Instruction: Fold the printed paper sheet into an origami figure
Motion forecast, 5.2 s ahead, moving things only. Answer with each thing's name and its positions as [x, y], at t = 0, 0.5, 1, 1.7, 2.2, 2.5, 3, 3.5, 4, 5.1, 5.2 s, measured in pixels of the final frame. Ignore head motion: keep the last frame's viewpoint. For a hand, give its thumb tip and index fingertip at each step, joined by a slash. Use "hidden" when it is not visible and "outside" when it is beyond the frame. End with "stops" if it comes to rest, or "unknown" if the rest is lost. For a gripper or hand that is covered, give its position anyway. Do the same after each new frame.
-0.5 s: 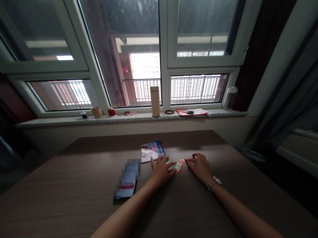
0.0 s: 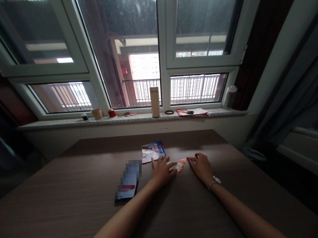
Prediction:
right hand: [190, 159]/[188, 157] [188, 162]/[187, 161] [185, 161]/[187, 162] [183, 170]/[186, 161] [184, 169]/[186, 161] [186, 166]/[185, 165] [184, 169]/[183, 169] [187, 163]/[187, 163] [190, 159]/[188, 159] [187, 164]/[184, 162] [187, 164]/[184, 162]

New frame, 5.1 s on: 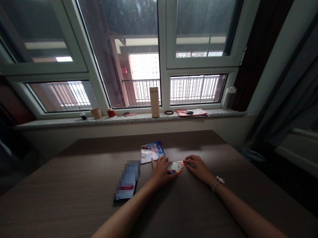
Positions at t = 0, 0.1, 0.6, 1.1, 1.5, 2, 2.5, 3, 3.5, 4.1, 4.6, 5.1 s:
red and white printed folded paper: [176, 167] [176, 167] [176, 163] [177, 162] [177, 162] [178, 163] [179, 165] [180, 165] [179, 165] [179, 163] [179, 162] [179, 159]
left hand: [177, 175]/[173, 164] [177, 174]/[173, 164] [173, 166]/[172, 159] [168, 166]/[169, 152] [170, 168]/[172, 165] [173, 171]/[175, 167] [177, 175]/[179, 168] [177, 175]/[179, 169] [178, 174]/[179, 167] [176, 173]/[176, 166] [178, 176]/[180, 169] [179, 176]/[180, 166]

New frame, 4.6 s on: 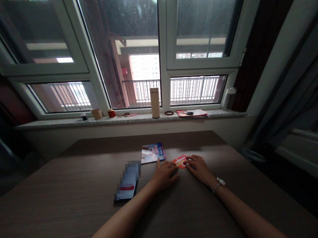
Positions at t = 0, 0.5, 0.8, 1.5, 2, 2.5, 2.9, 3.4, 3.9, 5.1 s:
right hand: [187, 165]/[183, 163] [186, 168]/[182, 165] [187, 164]/[185, 162] [191, 160]/[190, 155] [187, 167]/[184, 164] [187, 166]/[185, 166] [185, 164]/[186, 163] [184, 165]/[180, 161] [183, 167]/[178, 162] [182, 168]/[178, 162]

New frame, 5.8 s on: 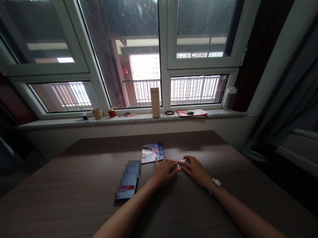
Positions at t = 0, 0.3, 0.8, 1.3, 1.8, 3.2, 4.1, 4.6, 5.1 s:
right hand: [182, 168]/[178, 162] [182, 168]/[178, 161] [182, 167]/[178, 162] [182, 166]/[178, 162] [184, 170]/[178, 169] [185, 175]/[177, 174] [185, 171]/[179, 170] stops

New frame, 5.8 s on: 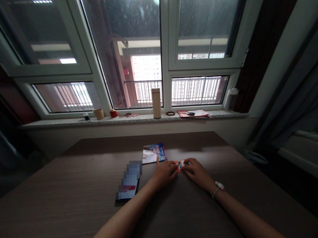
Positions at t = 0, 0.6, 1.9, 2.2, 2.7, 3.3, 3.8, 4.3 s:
right hand: [185, 170]/[180, 170] [185, 171]/[180, 169] [186, 170]/[181, 169] [188, 169]/[183, 166] [190, 165]/[187, 163] [192, 162]/[189, 159] [190, 161]/[188, 161] [188, 161]/[189, 162]

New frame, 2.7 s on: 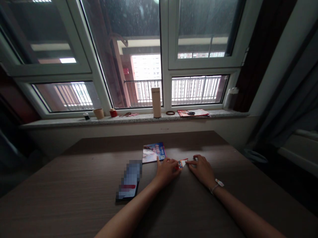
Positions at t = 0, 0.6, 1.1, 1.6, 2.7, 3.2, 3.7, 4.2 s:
right hand: [190, 164]/[187, 162] [192, 161]/[189, 158] [190, 160]/[188, 160] [188, 160]/[189, 161] [182, 168]/[188, 161] [183, 167]/[188, 160] [185, 169]/[189, 161] [189, 163]/[190, 160]

